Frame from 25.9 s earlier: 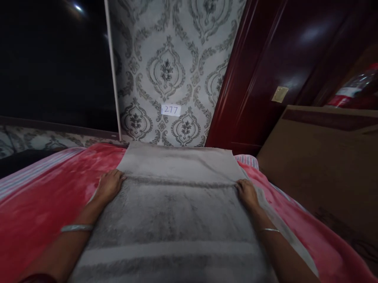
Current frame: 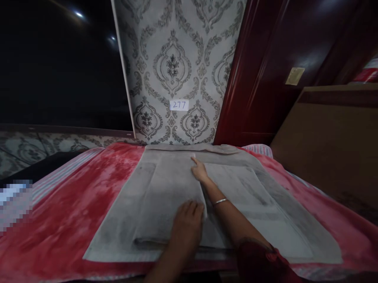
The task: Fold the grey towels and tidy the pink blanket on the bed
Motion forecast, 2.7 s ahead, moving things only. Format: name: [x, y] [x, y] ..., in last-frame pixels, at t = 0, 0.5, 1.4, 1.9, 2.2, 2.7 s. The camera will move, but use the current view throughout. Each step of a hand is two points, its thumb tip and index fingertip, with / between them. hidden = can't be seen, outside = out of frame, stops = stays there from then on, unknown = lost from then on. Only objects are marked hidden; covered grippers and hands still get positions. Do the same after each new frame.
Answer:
grey striped towel: [207, 203] [213, 206] [214, 205] [211, 206] stops
left hand: [194, 219]/[202, 208] [203, 228]/[211, 215] [180, 219]/[183, 201] [184, 236]/[185, 210] [147, 220]/[147, 207] [149, 228]/[155, 209]
right hand: [192, 170]/[189, 158] [199, 173]/[195, 163] [188, 170]/[188, 160] [177, 176]/[175, 168] [192, 167]/[194, 163] [192, 167]/[194, 163]

